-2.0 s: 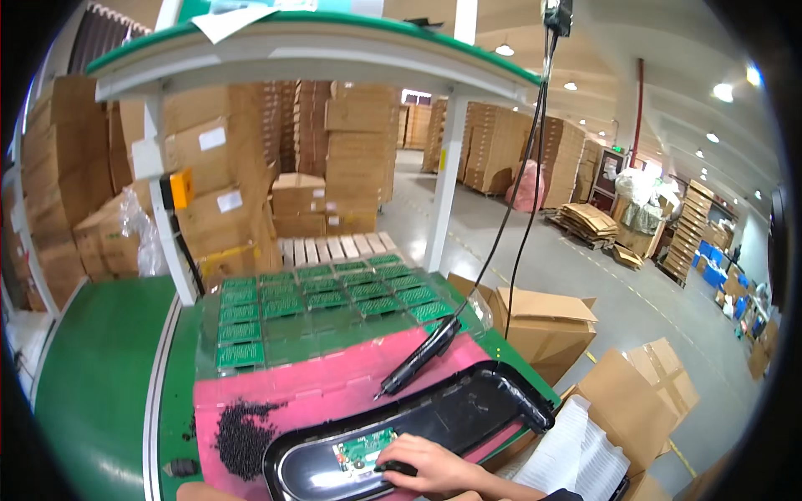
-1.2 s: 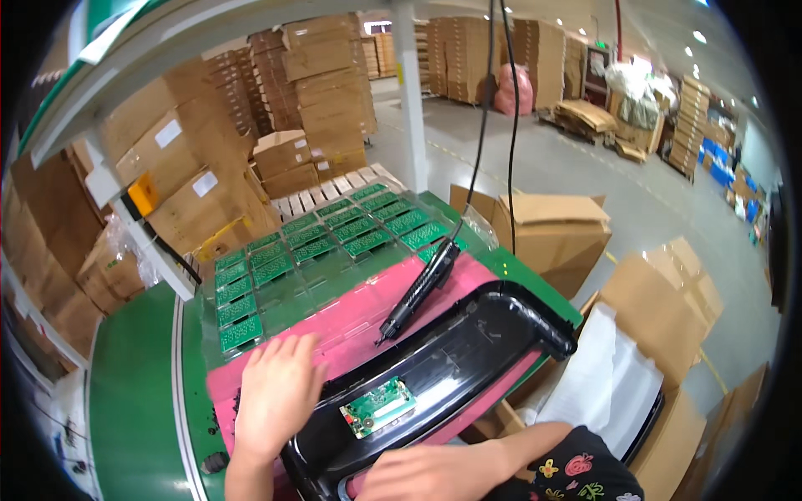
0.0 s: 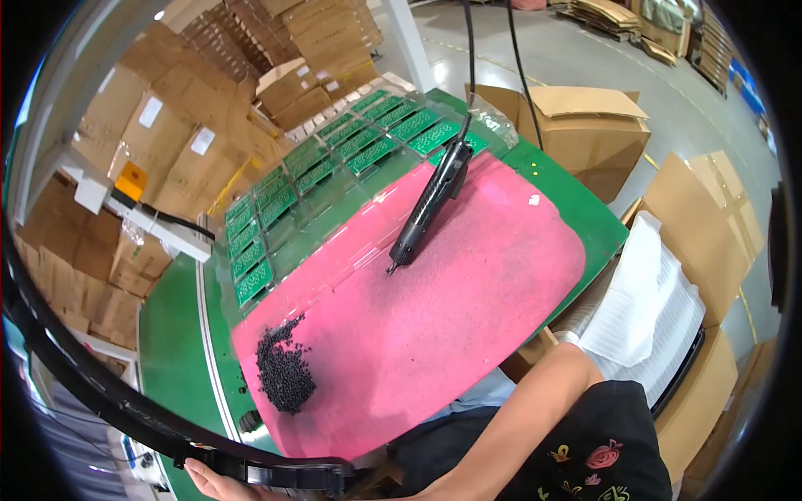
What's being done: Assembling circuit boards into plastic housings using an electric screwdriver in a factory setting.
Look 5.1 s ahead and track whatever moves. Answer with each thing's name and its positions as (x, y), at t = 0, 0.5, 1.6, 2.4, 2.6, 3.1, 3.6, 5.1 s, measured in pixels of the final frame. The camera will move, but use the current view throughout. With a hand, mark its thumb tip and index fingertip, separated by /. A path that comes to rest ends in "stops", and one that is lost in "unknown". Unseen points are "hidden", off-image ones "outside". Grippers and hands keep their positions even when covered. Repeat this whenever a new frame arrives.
black plastic housing with circuit board: (138, 420) (187, 428) (201, 475) stops
black plastic housing: (683, 366) (683, 366) (683, 366) (681, 376) (678, 364) (689, 387) (768, 264) (426, 309)
green circuit board: hidden hidden hidden hidden hidden (459, 148) (459, 148) (338, 208)
left hand: (188, 456)/(194, 450) (185, 474)/(191, 461) (400, 485)/outside (503, 423)/(486, 440) (532, 400)/(523, 410) (542, 403)/(538, 406) (538, 424)/(537, 421) (304, 300)/(263, 265)
right hand: outside outside (618, 327)/(635, 325) (657, 399)/(668, 401) (655, 397)/(663, 397) (700, 392)/(701, 391) unknown

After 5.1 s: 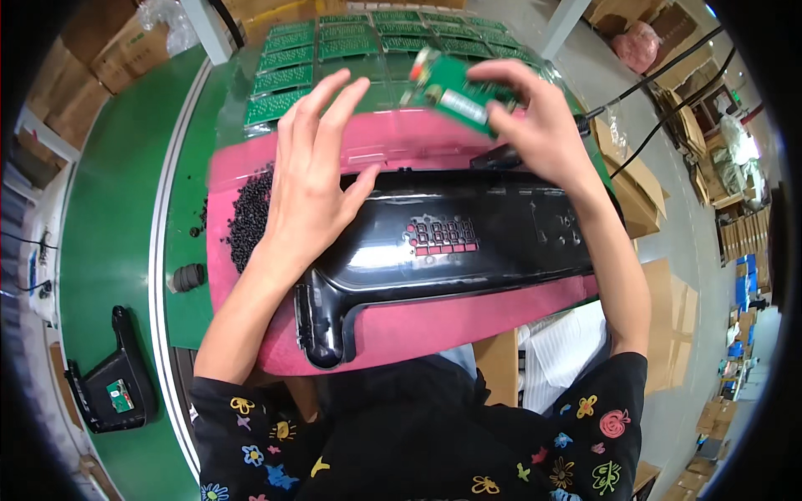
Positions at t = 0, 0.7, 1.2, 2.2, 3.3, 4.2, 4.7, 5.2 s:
green circuit board: (461, 93) (460, 274) (447, 251) (423, 223) (397, 215) stops
black electric screwdriver: (520, 150) (520, 150) (520, 150) (520, 150) (519, 144) (476, 123) (500, 147) (482, 147)
left hand: (371, 161)/(369, 92) (405, 295)/(447, 238) (394, 274)/(415, 217) (378, 256)/(387, 201) (277, 191)/(270, 176) (354, 179)/(357, 167) (364, 188)/(368, 179) (361, 192)/(367, 183)
right hand: (498, 104)/(484, 73) (499, 258)/(513, 225) (491, 286)/(494, 230) (473, 247)/(470, 203) (554, 121)/(555, 105) (526, 83)/(500, 61) (588, 124)/(566, 86) (565, 134)/(553, 92)

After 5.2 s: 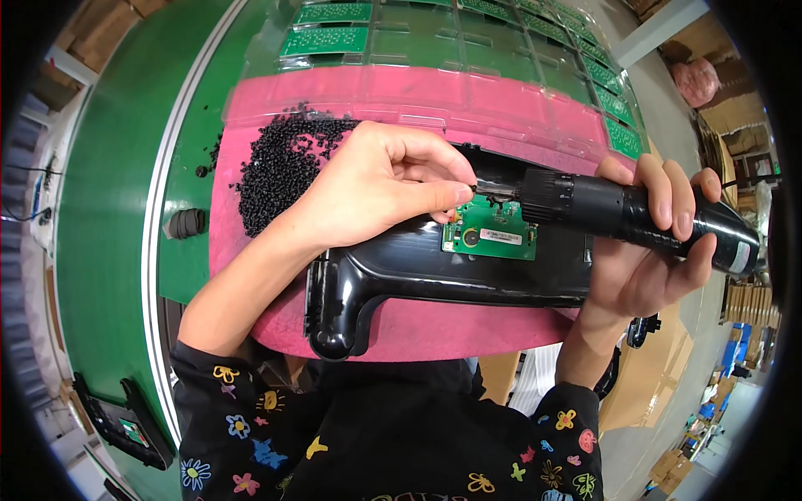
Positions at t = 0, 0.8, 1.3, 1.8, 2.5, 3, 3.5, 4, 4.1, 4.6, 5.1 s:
black electric screwdriver: (633, 213) (658, 218) (654, 206) (647, 174) (637, 234) (628, 242) (611, 231) (607, 228) (607, 222) (583, 117) (623, 218)
left hand: (461, 194)/(468, 182) (421, 206)/(454, 203) (398, 217)/(455, 207) (395, 218)/(455, 206) (456, 210)/(465, 186) (459, 215)/(464, 194) (448, 198)/(457, 187) (440, 190)/(446, 178) (438, 192)/(443, 180) (434, 197)/(438, 183) (443, 211)/(441, 197)
right hand: (713, 255)/(715, 191) (691, 217)/(667, 158) (665, 203)/(642, 153) (633, 178)/(614, 139) (713, 268)/(707, 213) (697, 296)/(699, 230) (670, 257)/(664, 174) (613, 237)/(622, 161) (607, 228)/(617, 157) (505, 121)/(496, 91) (690, 232)/(661, 154)

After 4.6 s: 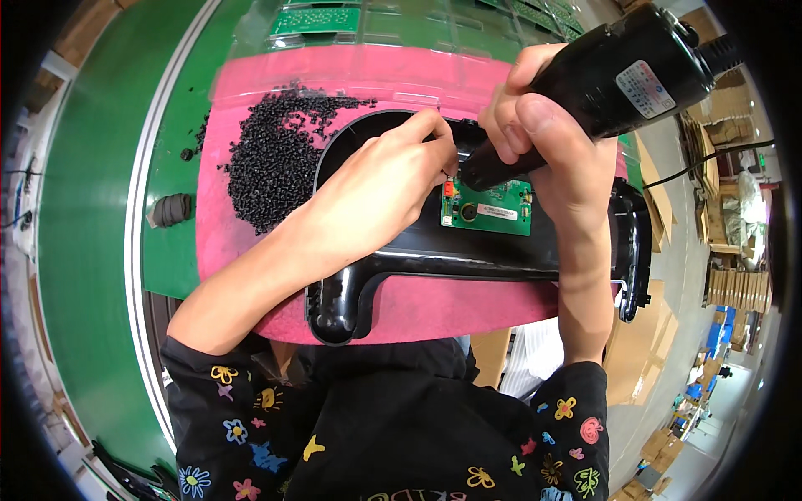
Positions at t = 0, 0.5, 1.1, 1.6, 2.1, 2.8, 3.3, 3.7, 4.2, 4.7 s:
black electric screwdriver: (583, 100) (623, 191) (628, 207) (611, 188) (602, 181) (608, 229) (623, 220) (629, 223) (654, 227) (654, 223)
left hand: (436, 177)/(441, 163) (446, 190)/(444, 177) (450, 186)/(459, 167) (450, 180)/(464, 154) (453, 181)/(460, 152) (448, 182)/(464, 172) (458, 191)/(456, 183) (462, 192)/(456, 178) (454, 227)/(476, 161) (428, 230)/(470, 171)
right hand: (522, 97)/(509, 71) (688, 199)/(659, 131) (660, 222)/(632, 146) (609, 206)/(581, 148) (536, 217)/(530, 159) (680, 276)/(674, 200) (702, 258)/(689, 194) (713, 254)/(699, 193) (705, 252)/(688, 184) (658, 222)/(642, 181)

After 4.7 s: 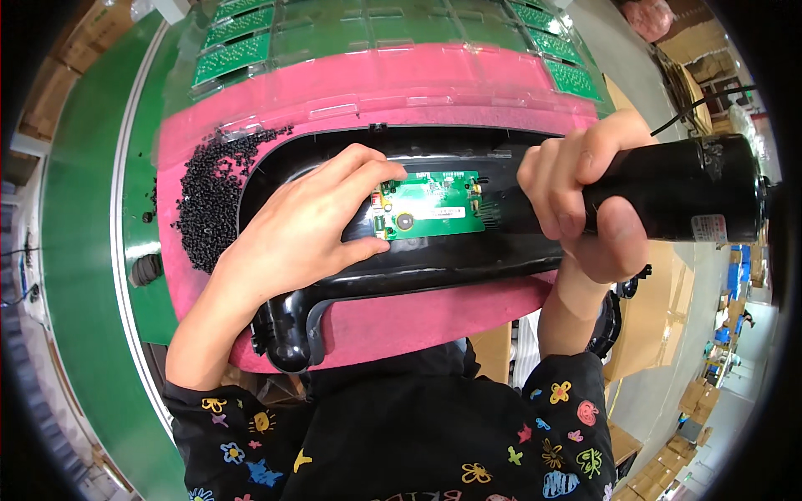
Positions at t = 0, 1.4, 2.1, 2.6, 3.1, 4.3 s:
black plastic housing: (426, 215) (467, 223) hidden (51, 240) (61, 289) (65, 333)
black plastic housing: (605, 328) (605, 328) (566, 351) (576, 344) (594, 341) (466, 214)
green circuit board: (429, 205) (427, 228) hidden hidden hidden (68, 344)
black electric screwdriver: (627, 190) (577, 104) stops
left hand: (372, 245)/(400, 174) (331, 175)/(314, 162) (33, 327)/(29, 306) (46, 264)/(52, 251) (57, 231)/(63, 212) (341, 152)/(336, 127)
right hand: (613, 200)/(586, 145) (666, 234)/(701, 246) (556, 340)/(560, 346) (560, 336)/(565, 338) (597, 339)/(597, 352) (583, 62)/(571, 55)

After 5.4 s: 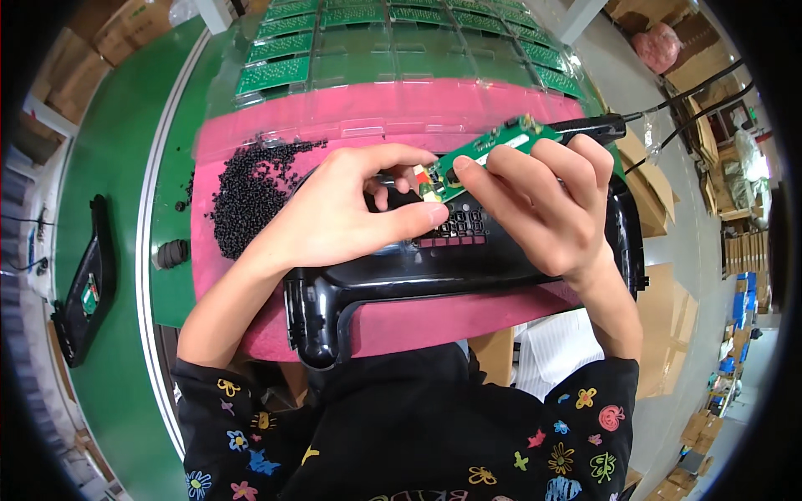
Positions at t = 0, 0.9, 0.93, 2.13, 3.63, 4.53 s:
green circuit board: (482, 157) (458, 276) (458, 275) (443, 223) (443, 222) (435, 208)
black electric screwdriver: (570, 132) (570, 132) (570, 132) (570, 132) (560, 98) (528, 168)
left hand: (429, 223)/(431, 161) (389, 292)/(428, 233) (390, 292)/(428, 234) (385, 254)/(403, 192) (413, 267)/(409, 178) (410, 238)/(402, 217)
right hand: (498, 195)/(482, 163) (504, 262)/(505, 247) (504, 261)/(505, 247) (487, 250)/(494, 196) (585, 86)/(617, 78) (592, 145)/(565, 103)

